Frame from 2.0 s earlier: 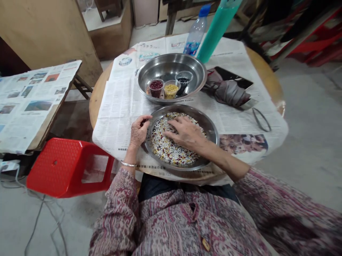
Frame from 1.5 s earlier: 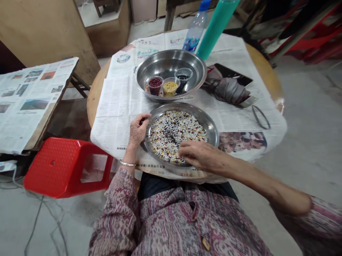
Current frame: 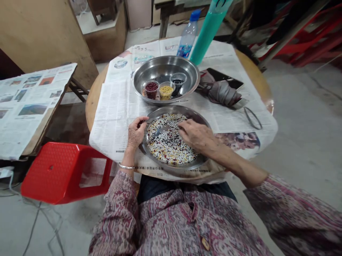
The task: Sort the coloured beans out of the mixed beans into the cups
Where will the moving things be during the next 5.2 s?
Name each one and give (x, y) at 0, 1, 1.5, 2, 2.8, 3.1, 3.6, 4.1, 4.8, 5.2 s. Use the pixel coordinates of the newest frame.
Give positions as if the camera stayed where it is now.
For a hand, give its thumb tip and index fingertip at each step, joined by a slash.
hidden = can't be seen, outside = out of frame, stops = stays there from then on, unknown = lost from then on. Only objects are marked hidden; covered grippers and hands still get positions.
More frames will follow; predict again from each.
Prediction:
left hand: (145, 123)/(148, 120) (145, 122)/(148, 119) (145, 122)/(148, 119) (143, 122)/(145, 119) (182, 137)/(188, 137) (165, 147)/(168, 151) (178, 144)/(184, 141) (157, 138)/(161, 135) (181, 154)/(185, 154) (184, 143)/(183, 143)
right hand: (179, 130)/(176, 130) (161, 131)/(158, 131) (175, 140)/(171, 143) (196, 128)/(189, 124) (201, 130)/(193, 128) (202, 129)/(194, 129) (201, 130)/(193, 129) (201, 131)/(194, 131) (200, 132)/(193, 133) (199, 134)/(192, 134)

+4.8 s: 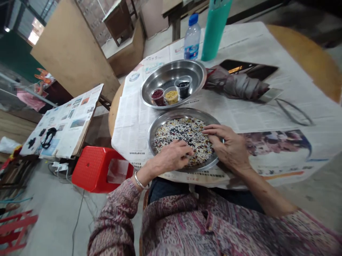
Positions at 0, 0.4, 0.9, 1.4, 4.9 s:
shallow steel tray of mixed beans: (185, 140) (188, 142) (190, 141) (190, 141) (192, 142)
left hand: (189, 157)/(194, 157) (193, 146)/(194, 146) (206, 150)/(209, 138) (198, 135)/(199, 131) (160, 126)/(160, 121)

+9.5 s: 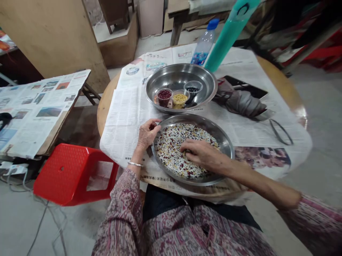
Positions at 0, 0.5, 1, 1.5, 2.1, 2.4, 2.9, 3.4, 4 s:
right hand: (186, 153)/(180, 155) (179, 146)/(174, 147) (189, 153)/(183, 154) (187, 157)/(178, 158) (188, 166)/(186, 172) (192, 157)/(186, 161) (165, 148)/(163, 147) (195, 144)/(190, 147) (187, 118)/(182, 120)

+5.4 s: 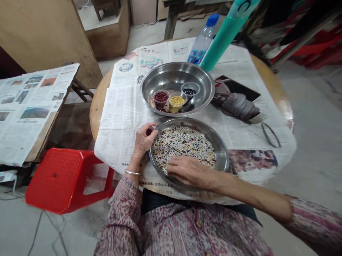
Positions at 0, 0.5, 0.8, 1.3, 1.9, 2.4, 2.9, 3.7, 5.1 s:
right hand: (172, 169)/(173, 174) (175, 140)/(173, 138) (177, 171)/(175, 175) (177, 141)/(175, 137) (162, 153)/(160, 153) (180, 171)/(170, 169) (190, 143)/(186, 138) (188, 142)/(183, 140) (190, 90)/(187, 92)

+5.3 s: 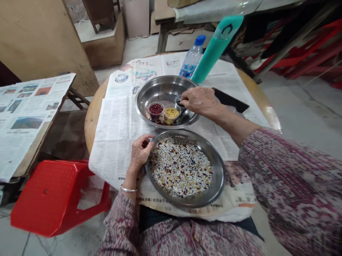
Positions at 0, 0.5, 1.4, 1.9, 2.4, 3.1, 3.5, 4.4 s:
left hand: (152, 143)/(154, 139) (153, 143)/(154, 138) (152, 141)/(153, 137) (152, 141)/(152, 136) (162, 153)/(164, 146) (190, 160)/(197, 158) (188, 169)/(188, 144) (186, 173)/(191, 171)
right hand: (181, 102)/(181, 105) (171, 162)/(172, 166) (186, 157)/(177, 157) (184, 170)/(175, 171) (206, 167)/(198, 167) (210, 169)/(202, 166) (212, 169)/(203, 161) (218, 170)/(208, 159)

